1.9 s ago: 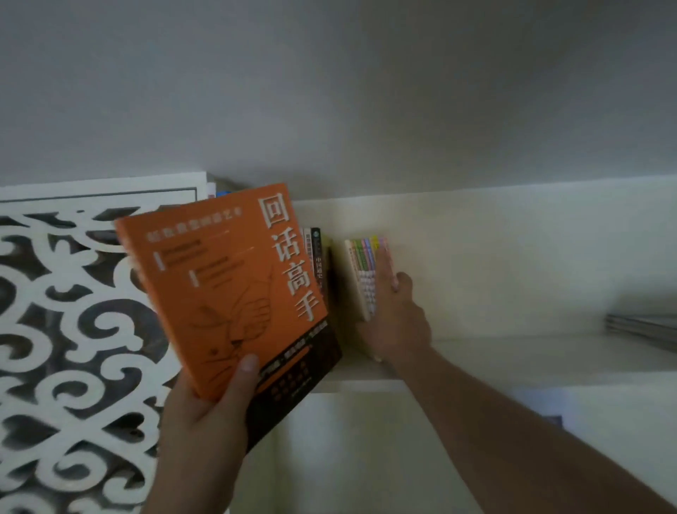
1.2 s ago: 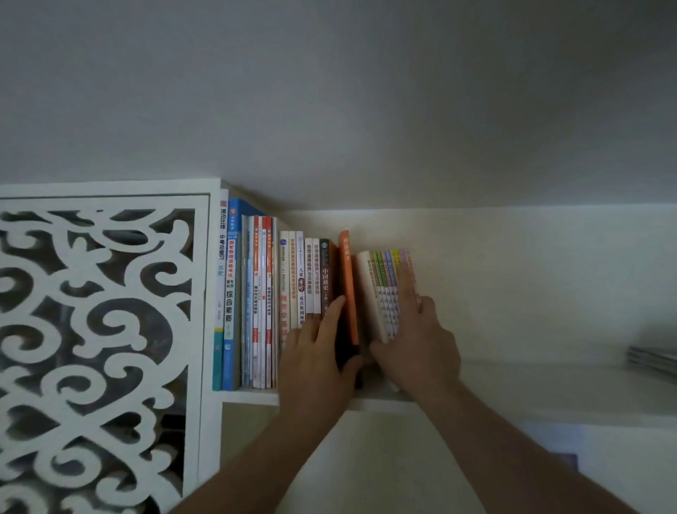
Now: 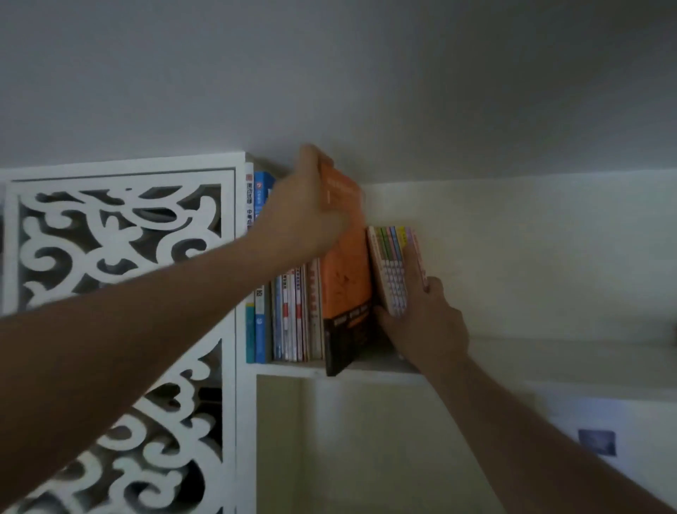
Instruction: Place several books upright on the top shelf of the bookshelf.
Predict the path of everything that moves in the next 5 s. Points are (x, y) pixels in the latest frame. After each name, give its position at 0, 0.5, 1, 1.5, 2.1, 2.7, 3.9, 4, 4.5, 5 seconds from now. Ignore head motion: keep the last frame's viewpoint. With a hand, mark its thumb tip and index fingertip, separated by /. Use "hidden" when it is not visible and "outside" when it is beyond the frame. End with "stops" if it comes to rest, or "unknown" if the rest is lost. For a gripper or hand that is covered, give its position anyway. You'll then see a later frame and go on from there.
orange book with black band: (346, 270) (236, 226) (257, 235) (355, 261) (337, 286) (344, 254) stops
bunch of thin books with colorful spines: (396, 278) (382, 272) (395, 270) (511, 269) (394, 273) (395, 285) hidden hidden hidden hidden
bunch of white and dark brown books: (352, 240) (352, 240) (352, 274) (464, 279) (357, 273) (358, 264) stops
left hand: (349, 206)/(333, 168) (226, 146)/(208, 96) (235, 163)/(210, 109) (327, 196)/(314, 166) (341, 241)/(340, 183) (356, 278)/(383, 234) outside outside outside outside
right hand: (374, 305)/(415, 246) (327, 327)/(390, 248) (338, 316)/(402, 247) (457, 318)/(518, 244) (343, 307)/(396, 249) (369, 344)/(400, 283) outside outside outside outside

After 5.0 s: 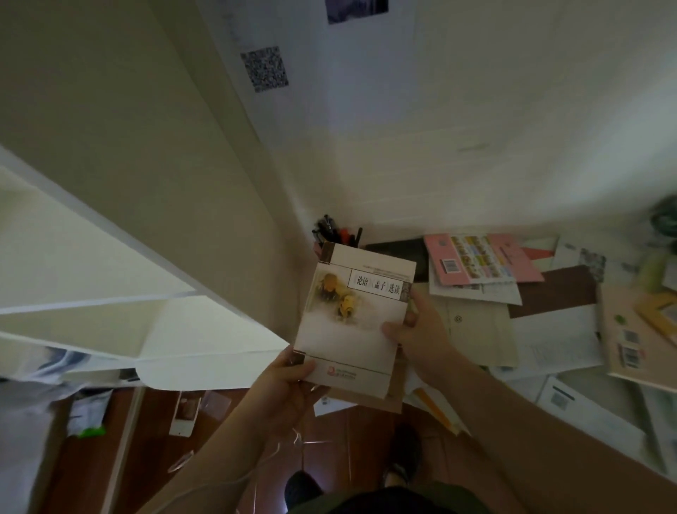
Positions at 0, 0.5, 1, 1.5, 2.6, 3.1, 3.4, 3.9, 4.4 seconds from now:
cream book with brown spine (论语孟子选读): (353, 320) (350, 337) (307, 386) hidden hidden hidden hidden hidden hidden
left hand: (316, 372)/(322, 348) (334, 360)/(335, 355) (259, 430)/(272, 409) unknown
right hand: (383, 329)/(391, 289) (371, 334)/(377, 292) (321, 386)/(333, 353) unknown

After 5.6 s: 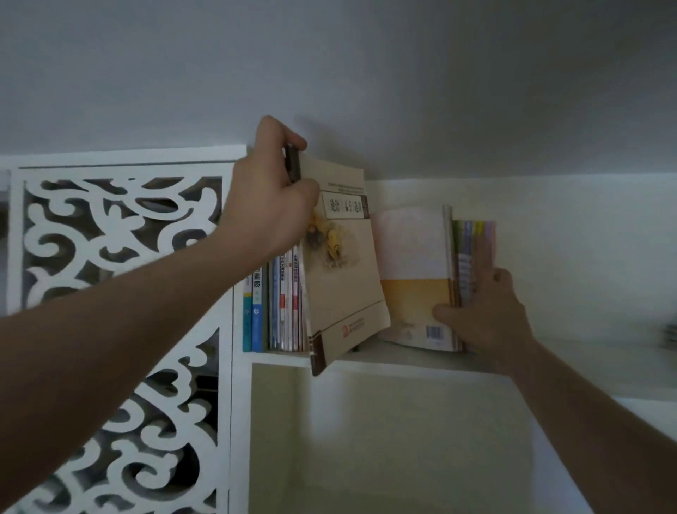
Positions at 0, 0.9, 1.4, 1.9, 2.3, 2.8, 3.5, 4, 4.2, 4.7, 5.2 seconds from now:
cream book with brown spine (论语孟子选读): (338, 260) (357, 281) (346, 289) stops
bunch of thin books with colorful spines: (474, 267) (432, 265) (402, 274) (394, 277) (379, 282) (429, 289) stops
bunch of white and dark brown books: (428, 278) (371, 266) (367, 281) (361, 287) stops
left hand: (301, 181)/(297, 148) (364, 258)/(331, 201) (376, 245)/(348, 201) (377, 245)/(354, 203) (369, 253)/(351, 199) outside outside outside outside outside outside
right hand: (433, 310)/(485, 233) (373, 286)/(432, 232) (358, 312)/(427, 242) (362, 306)/(406, 273) (380, 309)/(408, 290) outside outside outside outside outside outside

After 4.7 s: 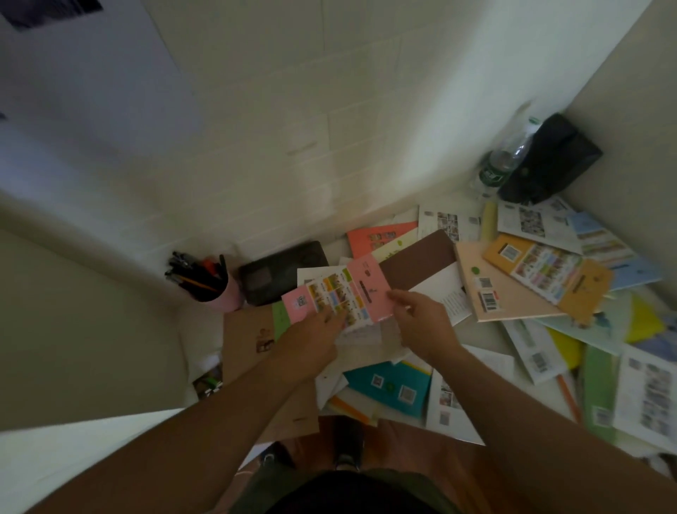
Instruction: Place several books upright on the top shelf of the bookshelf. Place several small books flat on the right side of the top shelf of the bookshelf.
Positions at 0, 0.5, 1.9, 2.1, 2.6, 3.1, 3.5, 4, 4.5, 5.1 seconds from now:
pink storybook (成语故事): (338, 297) (314, 287) hidden hidden hidden hidden hidden hidden hidden hidden
small square picture book (金斧头和银斧头): (322, 276) (322, 276) (322, 276) (322, 276) (322, 276) (322, 276) (322, 276) (322, 276) (322, 276) (339, 313)
left hand: (330, 339)/(342, 307) (280, 320)/(291, 281) unknown
right hand: (398, 300)/(389, 288) (354, 294)/(331, 308) unknown

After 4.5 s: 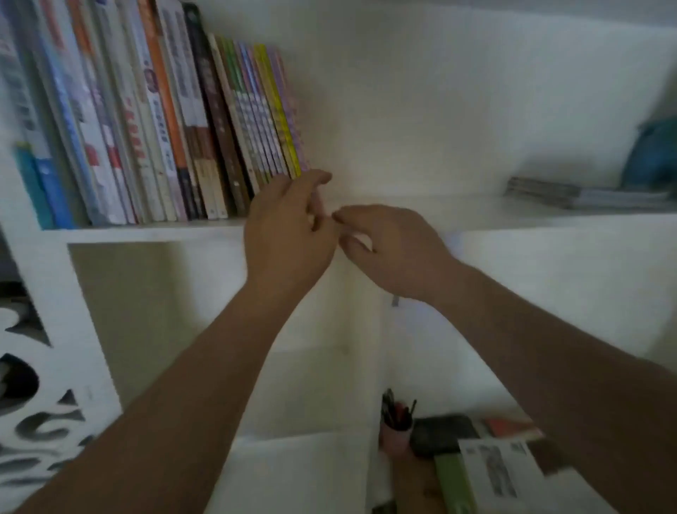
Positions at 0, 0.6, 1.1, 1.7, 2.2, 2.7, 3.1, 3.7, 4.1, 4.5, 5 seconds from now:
small square picture book (金斧头和银斧头): (502, 472) (493, 492) outside outside outside (546, 480) (592, 441) (622, 169) (538, 173) (528, 196) (522, 195)
left hand: (323, 217)/(322, 169) outside outside/(519, 483) (502, 471)/(502, 485) (504, 470)/(502, 478) (520, 472)/(489, 432) (562, 449)/(562, 449) (650, 211)/outside (589, 170)/(573, 173) (618, 196)/(581, 191) (608, 201)/(575, 189)
right hand: (344, 236)/(335, 221) outside/(510, 470) outside/(523, 493) (542, 468)/(540, 461) (528, 482)/(524, 433) (587, 482)/(581, 469) (634, 451)/(634, 442) outside (631, 175)/(645, 186) (635, 181)/(634, 194) (632, 172)/(622, 197)

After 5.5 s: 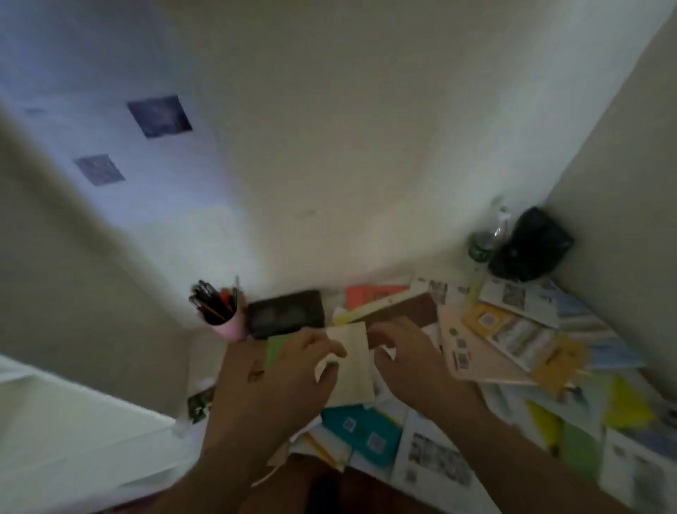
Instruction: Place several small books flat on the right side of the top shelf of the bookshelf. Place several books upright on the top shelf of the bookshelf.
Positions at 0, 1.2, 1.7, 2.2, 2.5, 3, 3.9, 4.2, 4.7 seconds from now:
cream and green book (西游记): (336, 366) (318, 331) (271, 360) hidden hidden hidden hidden hidden hidden
left hand: (335, 363)/(345, 350) (290, 306)/(297, 307) (261, 391)/(265, 339) unknown
right hand: (377, 347)/(367, 329) (330, 354)/(340, 341) (301, 388)/(301, 359) unknown

